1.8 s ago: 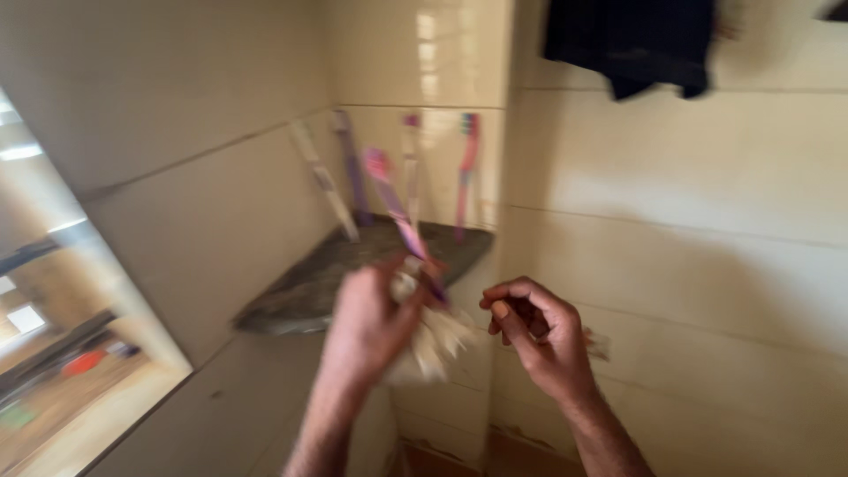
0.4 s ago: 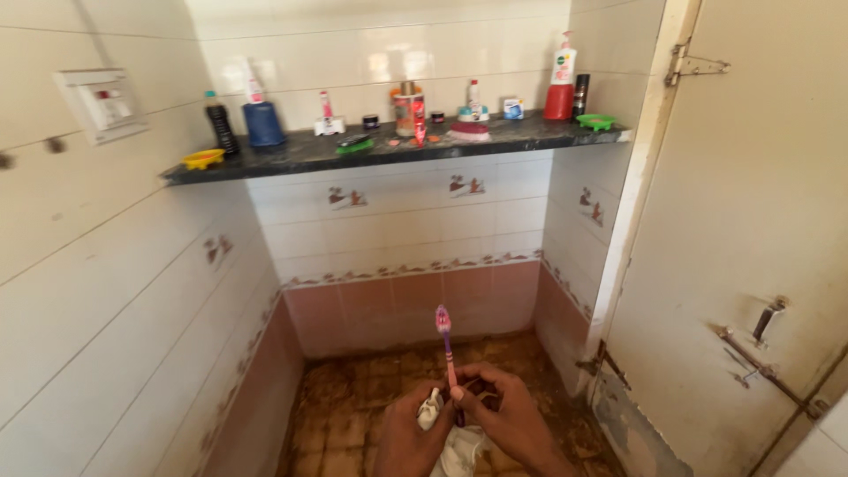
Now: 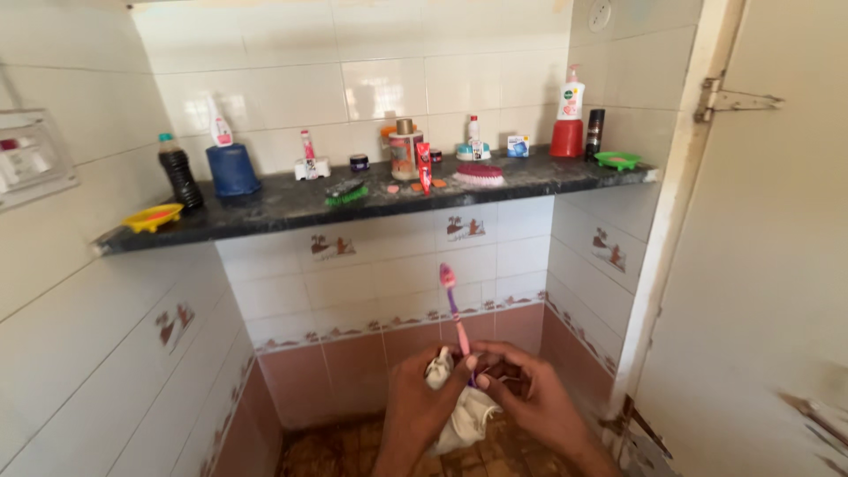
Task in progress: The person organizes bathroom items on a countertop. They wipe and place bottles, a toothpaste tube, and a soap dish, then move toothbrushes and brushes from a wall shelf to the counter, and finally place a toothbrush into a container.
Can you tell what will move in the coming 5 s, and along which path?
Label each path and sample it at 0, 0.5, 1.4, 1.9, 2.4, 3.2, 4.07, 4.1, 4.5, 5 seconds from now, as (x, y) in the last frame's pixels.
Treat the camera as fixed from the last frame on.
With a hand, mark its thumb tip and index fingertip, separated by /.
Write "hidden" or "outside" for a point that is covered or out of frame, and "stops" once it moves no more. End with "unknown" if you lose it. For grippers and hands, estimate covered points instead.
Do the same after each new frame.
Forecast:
pink and purple toothbrush: (458, 323) (419, 159) (373, 88) (365, 75) (362, 78) (360, 97) stops
white cloth: (462, 408) (393, 215) (350, 132) (353, 137) (358, 139) (351, 141) (356, 145) stops
small gold cup: (404, 126) (404, 126) (366, 115) (363, 110) (363, 113) (363, 123) stops
left hand: (472, 361)/(464, 359) (395, 189)/(390, 180) (372, 128)/(377, 113) (369, 122)/(372, 107) (370, 124)/(371, 114) (366, 134)/(368, 127) stops
right hand: (480, 381)/(471, 350) (432, 205)/(436, 191) (391, 112)/(395, 100) (377, 90)/(382, 84) (373, 93)/(377, 87) (371, 116)/(376, 115) stops

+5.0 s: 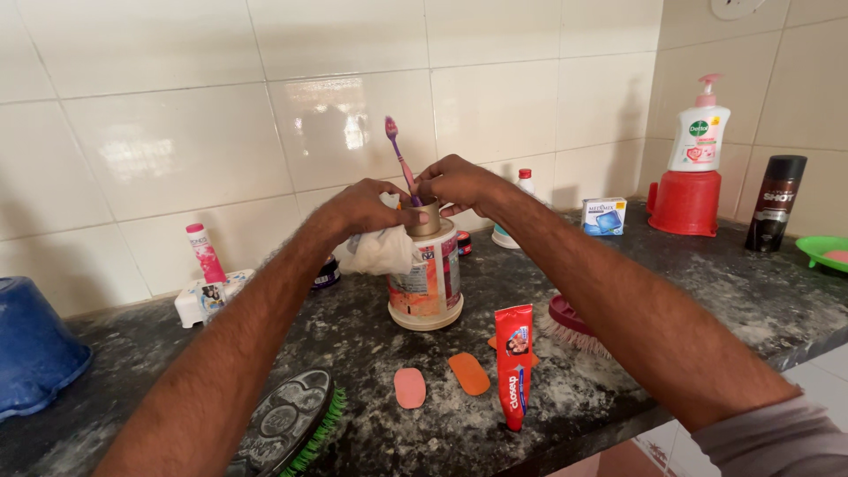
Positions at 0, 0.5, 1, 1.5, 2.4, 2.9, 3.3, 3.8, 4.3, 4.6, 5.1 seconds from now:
pink and purple toothbrush: (404, 166) (402, 165) (399, 163) (404, 163) (424, 181) (424, 181) (424, 181) (424, 181) (424, 181) hidden hidden
white cloth: (378, 250) (371, 254) (359, 280) (366, 281) (348, 289) (300, 351) outside outside hidden hidden hidden
left hand: (420, 224)/(403, 205) (416, 229)/(398, 205) (405, 263)/(385, 220) (409, 260)/(387, 224) (391, 257)/(365, 218) (257, 277)/(278, 263) outside outside unknown
right hand: (415, 191)/(417, 194) (413, 189)/(418, 195) (407, 208)/(423, 183) (405, 211)/(419, 193) (422, 168)/(435, 184) (609, 121)/(573, 137) outside outside unknown

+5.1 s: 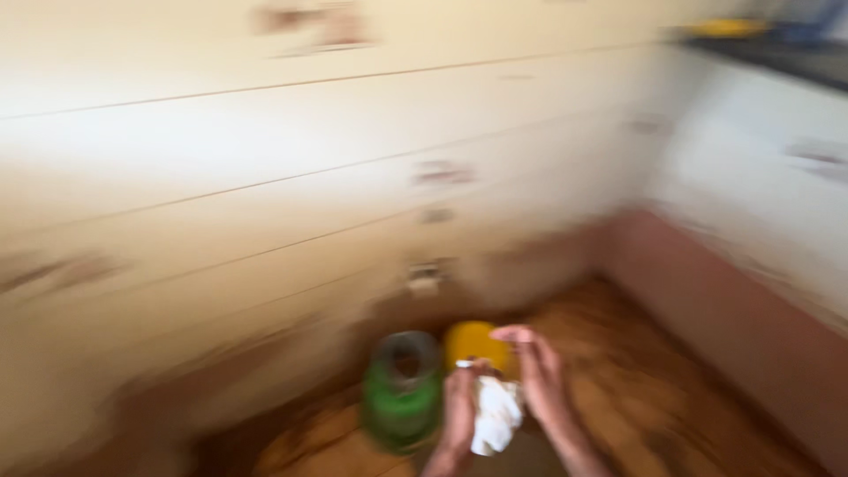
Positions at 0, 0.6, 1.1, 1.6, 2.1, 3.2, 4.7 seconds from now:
white cloth: (493, 413) outside outside hidden hidden hidden outside
left hand: (469, 368)/(488, 370) outside outside unknown
right hand: (524, 335)/(499, 335) (86, 468)/outside outside outside outside outside outside

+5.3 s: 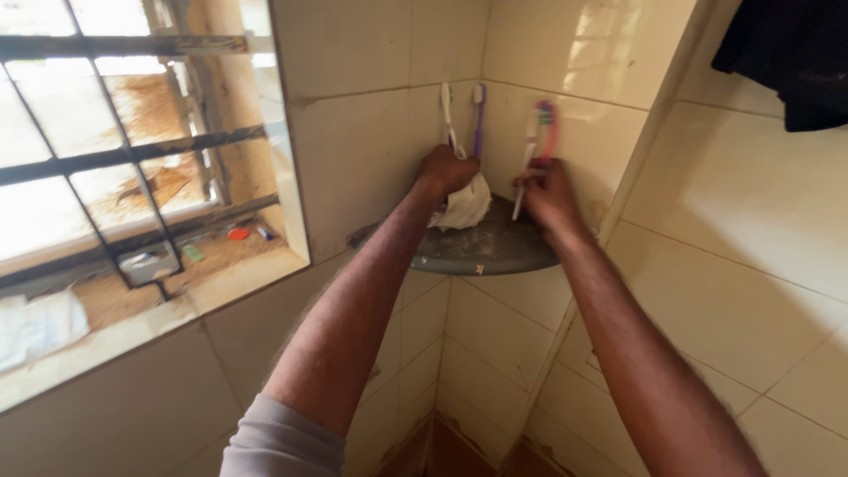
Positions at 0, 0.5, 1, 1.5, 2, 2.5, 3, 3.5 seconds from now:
white cloth: (462, 204) (481, 202) (501, 286) outside hidden hidden hidden hidden
pair of toothbrushes, white-green and purple: (464, 130) (485, 122) (517, 201) outside hidden hidden hidden hidden
pair of toothbrushes, white-pink and red: (538, 156) (503, 134) (541, 192) outside hidden hidden hidden hidden
left hand: (474, 163)/(456, 166) (492, 148)/(483, 154) (518, 217)/(490, 225) outside unknown
right hand: (526, 173)/(534, 163) (498, 149)/(490, 143) (530, 206)/(515, 194) outside unknown

